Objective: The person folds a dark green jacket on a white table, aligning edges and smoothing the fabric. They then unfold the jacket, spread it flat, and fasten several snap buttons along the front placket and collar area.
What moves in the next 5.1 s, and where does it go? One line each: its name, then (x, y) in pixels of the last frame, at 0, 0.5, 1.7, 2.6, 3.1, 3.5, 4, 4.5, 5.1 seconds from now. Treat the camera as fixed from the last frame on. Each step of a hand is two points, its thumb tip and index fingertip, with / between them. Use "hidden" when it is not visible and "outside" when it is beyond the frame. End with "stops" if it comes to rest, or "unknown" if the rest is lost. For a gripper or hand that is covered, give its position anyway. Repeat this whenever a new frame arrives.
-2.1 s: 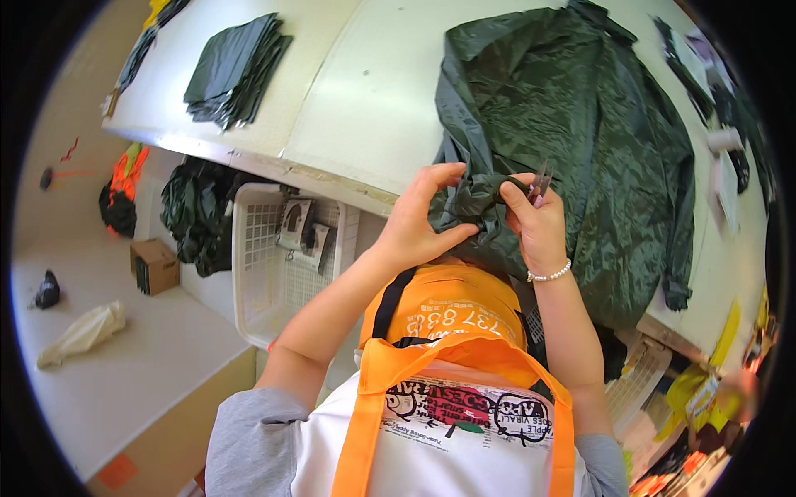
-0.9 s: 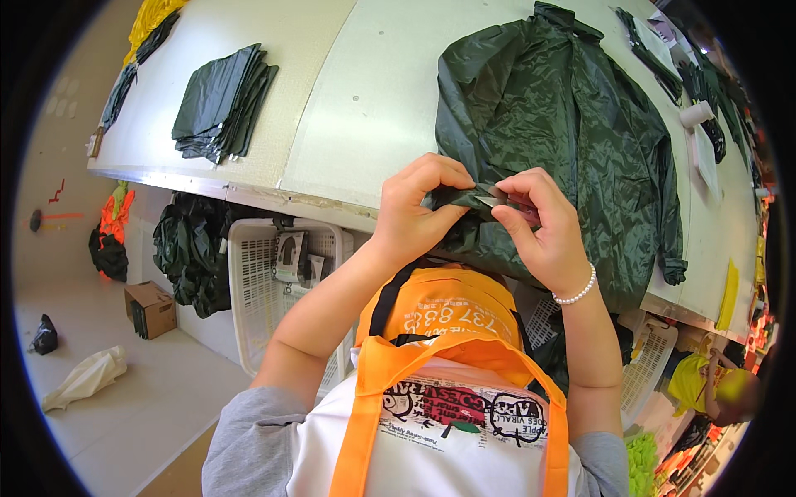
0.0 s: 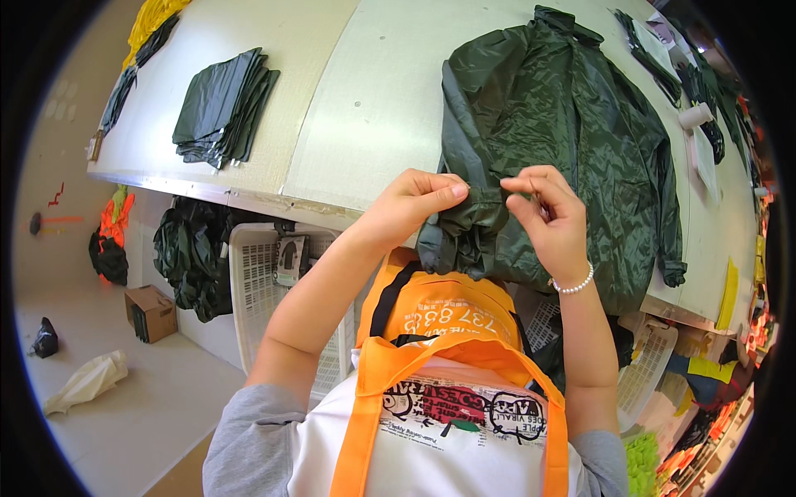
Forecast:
small thread snips: (539, 205) (532, 185) (491, 185) (521, 167) (501, 177) (503, 178) (511, 182) (526, 188) (546, 170)
left hand: (462, 191)/(472, 207) (474, 194)/(482, 187) (469, 164)/(470, 167) (382, 228)/(375, 216) (455, 164)/(462, 160) (473, 177)/(478, 176) (481, 189)/(477, 177) (483, 199)/(483, 186) (478, 197)/(468, 189)
right hand: (504, 200)/(504, 184) (503, 180)/(504, 184) (485, 191)/(497, 185) (489, 172)/(490, 171) (495, 185)/(504, 164) (498, 185)/(510, 167) (510, 194)/(518, 174) (517, 194)/(522, 177) (518, 170)/(520, 179)

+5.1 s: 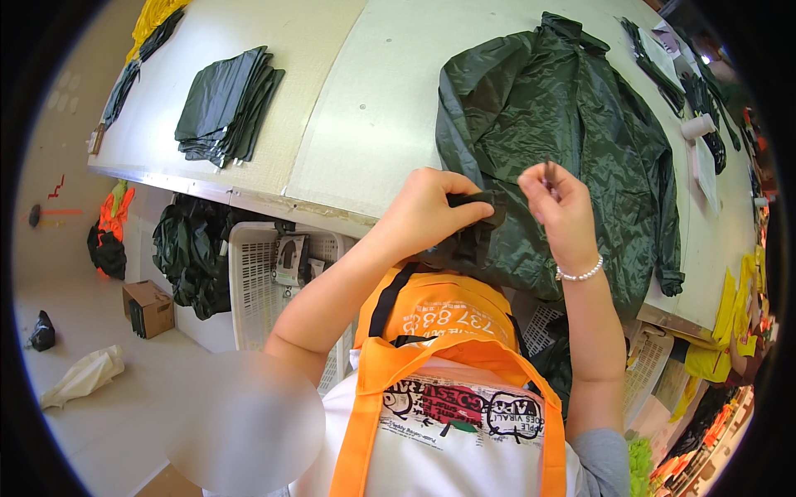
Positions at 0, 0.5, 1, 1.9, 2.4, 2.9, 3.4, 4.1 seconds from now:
dark green jacket: (563, 155) (562, 158) (566, 166) (555, 172) (563, 167) (570, 167) (595, 183) (581, 162)
small thread snips: (550, 184) (545, 169) (541, 155) (533, 269) (505, 261) (499, 272) (592, 272) (610, 197)
left hand: (482, 208)/(472, 200) (450, 150)/(456, 151) (465, 195)/(447, 166) (403, 204)/(395, 202) (437, 235)/(434, 225) (306, 206)/(298, 188) (521, 256)/(527, 223) (604, 198)/(595, 183)
right hand: (522, 183)/(524, 191) (513, 233)/(517, 186) (488, 156)/(504, 148) (513, 255)/(530, 262) (482, 266)/(505, 242) (481, 273)/(498, 263) (587, 273)/(586, 267) (611, 204)/(615, 196)

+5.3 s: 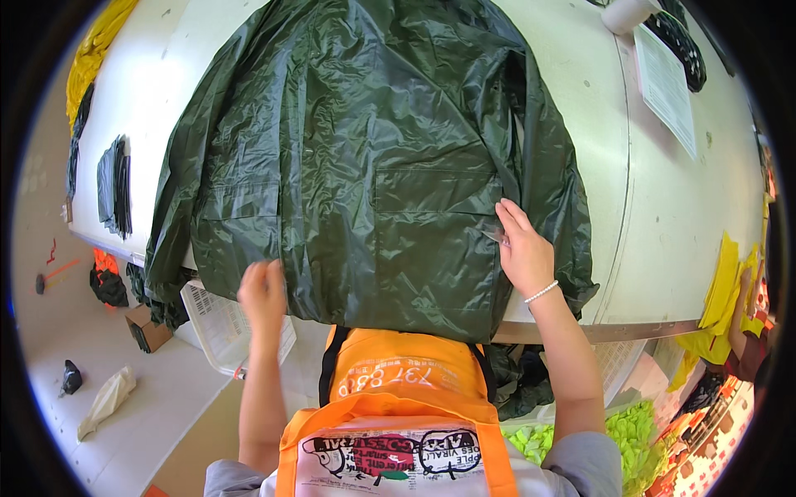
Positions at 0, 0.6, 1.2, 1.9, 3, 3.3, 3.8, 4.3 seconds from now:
dark green jacket: (361, 155) (374, 138) (380, 146) (383, 143) (387, 138) (383, 139) (365, 153) (379, 173)
small thread snips: (495, 232) (502, 206) (514, 187) (518, 191) (514, 199) (507, 195) (575, 234) (640, 295)
left hand: (282, 265)/(280, 272) (465, 143)/(463, 140) (483, 190)/(494, 182) (494, 190)/(489, 183) (486, 187)/(486, 182) (488, 186)/(487, 182) (395, 306)/(390, 303) (415, 335)/(416, 311)
right hand: (506, 233)/(503, 208) (504, 204)/(501, 193) (498, 187)/(503, 196) (522, 203)/(528, 188) (517, 210)/(522, 197) (511, 206)/(515, 195) (571, 228)/(587, 213) (620, 274)/(632, 269)

